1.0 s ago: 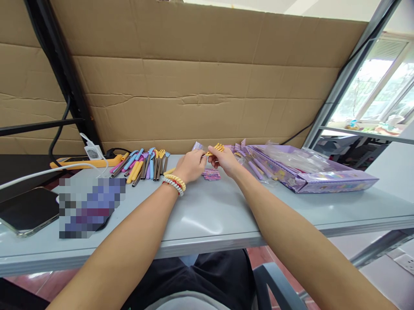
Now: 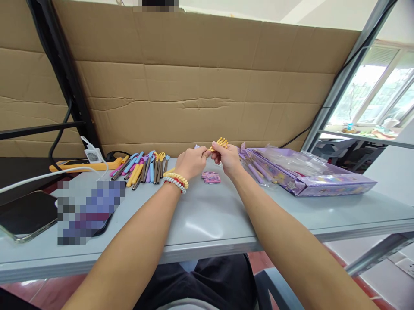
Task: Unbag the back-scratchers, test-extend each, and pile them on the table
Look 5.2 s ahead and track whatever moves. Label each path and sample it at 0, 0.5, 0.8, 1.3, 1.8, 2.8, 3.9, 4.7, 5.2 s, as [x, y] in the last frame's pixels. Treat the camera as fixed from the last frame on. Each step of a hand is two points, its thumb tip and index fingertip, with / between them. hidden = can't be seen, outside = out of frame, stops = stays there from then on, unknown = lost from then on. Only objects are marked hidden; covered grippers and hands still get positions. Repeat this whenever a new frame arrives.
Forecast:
yellow telescopic back-scratcher: [206, 152] [206, 153] [204, 153] [212, 152] [223, 150] [237, 148] [224, 147] [211, 144] [212, 148]
left hand: [208, 151]/[206, 158] [197, 157]/[197, 162] [197, 158]/[198, 162] [205, 154]/[204, 163] [196, 155]/[194, 162] [177, 145]/[171, 160] [152, 144]/[153, 150] [128, 140]/[133, 142] [126, 140]/[132, 143]
right hand: [211, 141]/[213, 151] [233, 134]/[233, 144] [226, 135]/[223, 148] [240, 134]/[238, 140] [274, 136]/[269, 140] unknown

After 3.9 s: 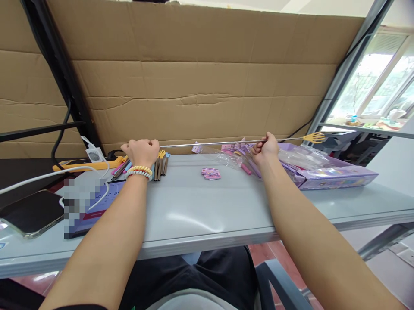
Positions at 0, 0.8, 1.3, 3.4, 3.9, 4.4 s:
yellow telescopic back-scratcher: [223, 143] [211, 140] [211, 144] [207, 152] [205, 152] [222, 147]
left hand: [152, 142]/[153, 148] [128, 138]/[133, 140] [126, 138]/[132, 141] unknown
right hand: [267, 133]/[264, 139] [309, 142]/[296, 143] [320, 143]/[302, 143] [225, 140]/[220, 144] stops

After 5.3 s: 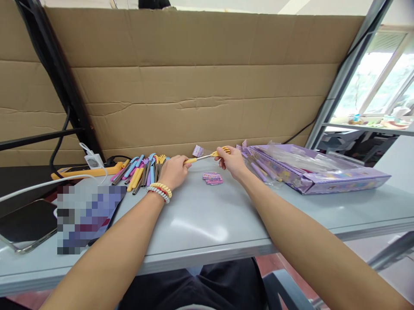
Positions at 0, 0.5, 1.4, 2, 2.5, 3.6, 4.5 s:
yellow telescopic back-scratcher: [202, 158] [201, 159] [221, 153] [231, 155] [233, 154] [243, 144] [243, 143]
yellow handle grip: [190, 161] [187, 164] [208, 162] [208, 168] [204, 169] [211, 170] [215, 168]
left hand: [189, 163]/[189, 164] [188, 167]/[188, 166] [207, 164]/[209, 167] [212, 169]/[208, 176] [210, 169]/[205, 177] [225, 176]/[214, 178] [228, 179]/[223, 172]
right hand: [216, 146]/[218, 153] [214, 146]/[216, 157] [214, 140]/[217, 155] [233, 136]/[244, 144] unknown

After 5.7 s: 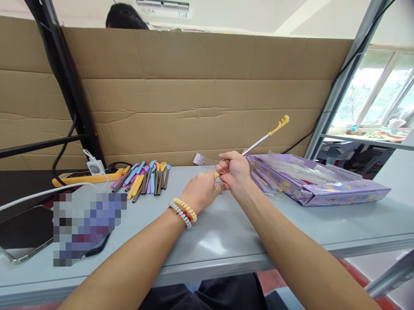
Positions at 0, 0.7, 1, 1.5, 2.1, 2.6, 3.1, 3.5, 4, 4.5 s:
yellow telescopic back-scratcher: [246, 152] [243, 151] [246, 151] [248, 150] [244, 150] [251, 151] [259, 142] [261, 142] [255, 140] [256, 138]
yellow handle grip: [216, 176] [214, 178] [213, 178] [212, 178] [211, 178] [210, 179] [203, 188] [183, 164] [144, 161] [138, 168]
left hand: [228, 184]/[213, 183] [226, 189]/[218, 181] [226, 185]/[216, 186] [234, 184]/[216, 194] [225, 189]/[218, 181] [232, 185]/[211, 192] [217, 181]/[204, 191] [184, 167]/[187, 166] [147, 168]/[143, 166] [144, 172]/[135, 171]
right hand: [219, 156]/[235, 162] [215, 158]/[233, 166] [216, 157]/[234, 163] [223, 151]/[240, 159] [216, 152]/[228, 166] [224, 150]/[237, 163] [248, 140]/[248, 155] [246, 143]/[243, 157] [241, 141]/[237, 160] [241, 139]/[236, 160]

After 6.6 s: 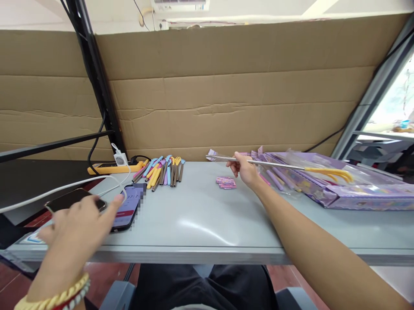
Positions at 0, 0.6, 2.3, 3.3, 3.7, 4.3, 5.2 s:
yellow telescopic back-scratcher: [279, 164] [281, 159] [237, 167] [223, 168] stops

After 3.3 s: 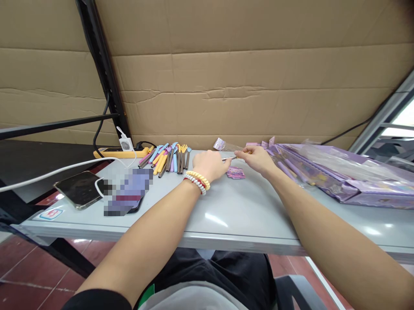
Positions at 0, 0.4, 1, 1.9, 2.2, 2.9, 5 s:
yellow telescopic back-scratcher: [233, 158] [236, 156] [234, 156] [233, 158] [234, 156] [233, 156] [224, 160]

